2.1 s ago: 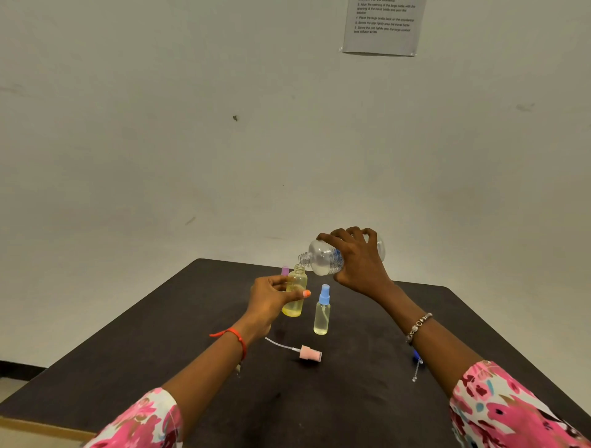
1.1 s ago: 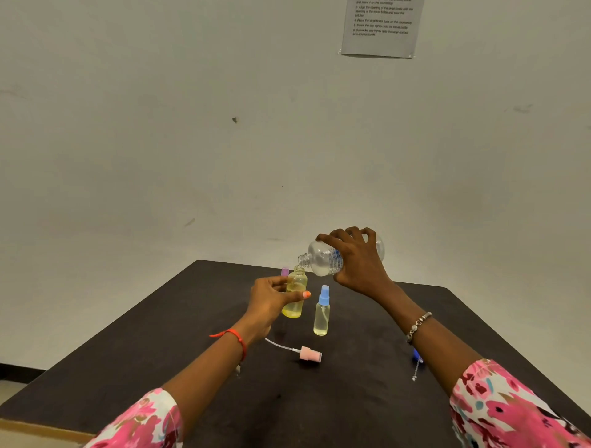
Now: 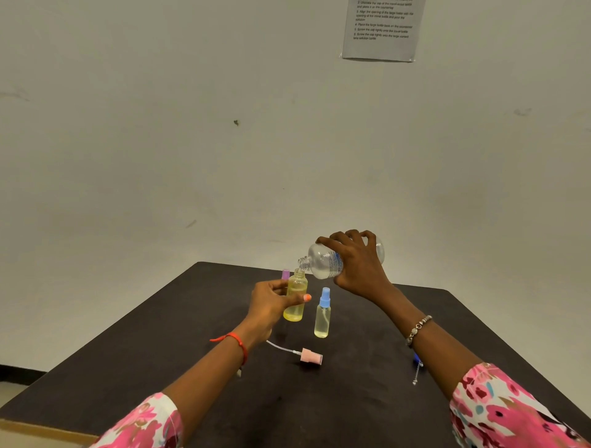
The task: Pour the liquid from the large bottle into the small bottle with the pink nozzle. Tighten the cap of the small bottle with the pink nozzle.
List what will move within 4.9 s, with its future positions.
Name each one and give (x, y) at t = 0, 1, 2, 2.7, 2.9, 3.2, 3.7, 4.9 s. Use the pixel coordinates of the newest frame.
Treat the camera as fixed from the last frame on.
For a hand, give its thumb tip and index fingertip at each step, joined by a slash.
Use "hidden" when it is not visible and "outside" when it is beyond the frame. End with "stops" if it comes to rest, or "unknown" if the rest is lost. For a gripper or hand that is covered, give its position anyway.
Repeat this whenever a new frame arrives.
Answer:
large clear bottle with blue label: (341, 258) (342, 259) (343, 259) (346, 265) (345, 269) (365, 283) (387, 308) (386, 307)
pink spray nozzle with tube: (311, 357) (311, 357) (311, 357) (311, 357) (311, 357) (311, 357) (311, 357) (342, 258)
left hand: (309, 299)/(295, 283) (311, 300)/(298, 284) (312, 301)/(298, 285) (315, 303)/(303, 287) (318, 301)/(305, 287) (316, 302)/(302, 288) (313, 306)/(304, 293) (309, 305)/(296, 290)
right hand: (334, 277)/(320, 242) (330, 276)/(321, 244) (332, 276)/(322, 244) (332, 280)/(326, 247) (332, 287)/(332, 249) (352, 289)/(367, 260) (375, 310)/(395, 293) (335, 253)/(338, 263)

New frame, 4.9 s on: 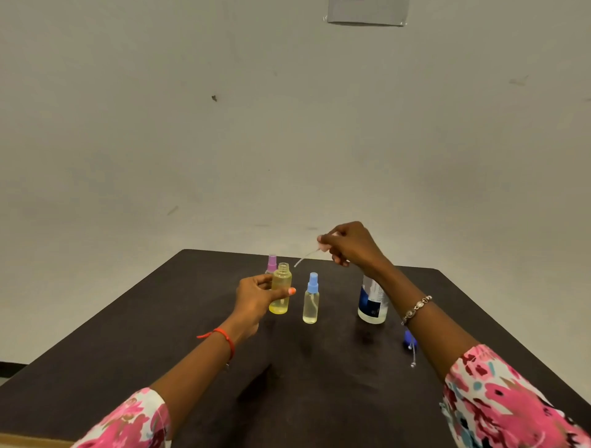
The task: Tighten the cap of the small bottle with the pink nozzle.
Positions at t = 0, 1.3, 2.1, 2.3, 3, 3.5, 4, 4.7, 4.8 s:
small yellowish bottle: (281, 290) (292, 293) (294, 291) (291, 290) (288, 288) (274, 292) (236, 301) stops
pink spray nozzle with tube: (328, 243) (297, 255) (296, 253) (295, 257) (293, 255) (274, 259) (239, 274) (235, 279) (235, 279)
left hand: (294, 292)/(281, 277) (304, 293)/(293, 278) (305, 291)/(296, 276) (304, 290)/(295, 275) (298, 288)/(295, 274) (284, 288)/(278, 279) (237, 311)/(230, 285) (230, 322)/(220, 309) (244, 317)/(233, 309)
right hand: (320, 237)/(325, 248) (281, 262)/(309, 262) (285, 264)/(293, 260) (290, 265)/(295, 262) (286, 265)/(290, 263) (263, 265)/(275, 270) (229, 291)/(238, 281) (245, 300)/(250, 286) (265, 297)/(266, 293)

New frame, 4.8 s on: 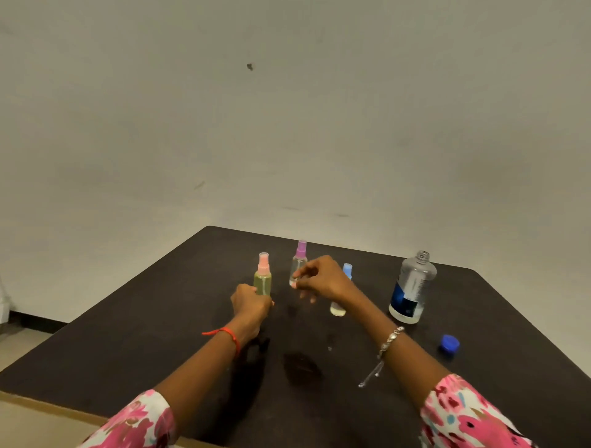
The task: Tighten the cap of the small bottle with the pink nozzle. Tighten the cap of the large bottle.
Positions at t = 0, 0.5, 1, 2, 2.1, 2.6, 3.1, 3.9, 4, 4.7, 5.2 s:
blue screw cap: (450, 344) (450, 344) (455, 257) (422, 246) (423, 246) (422, 247) (423, 250) (423, 251) (424, 249) (423, 250) (426, 253)
left hand: (270, 303)/(259, 293) (403, 307)/(391, 297) (426, 285)/(389, 254) (432, 278)/(420, 255) (433, 278)/(423, 255) (433, 277)/(420, 256) stops
right hand: (295, 285)/(295, 281) (439, 335)/(443, 318) (444, 264)/(452, 253) (411, 249)/(423, 245) (408, 248)/(426, 249) (413, 253)/(421, 250) (421, 255)/(420, 248) (423, 256)/(417, 252) (418, 255)/(427, 255) (424, 254)/(423, 250) (408, 244)/(441, 251)

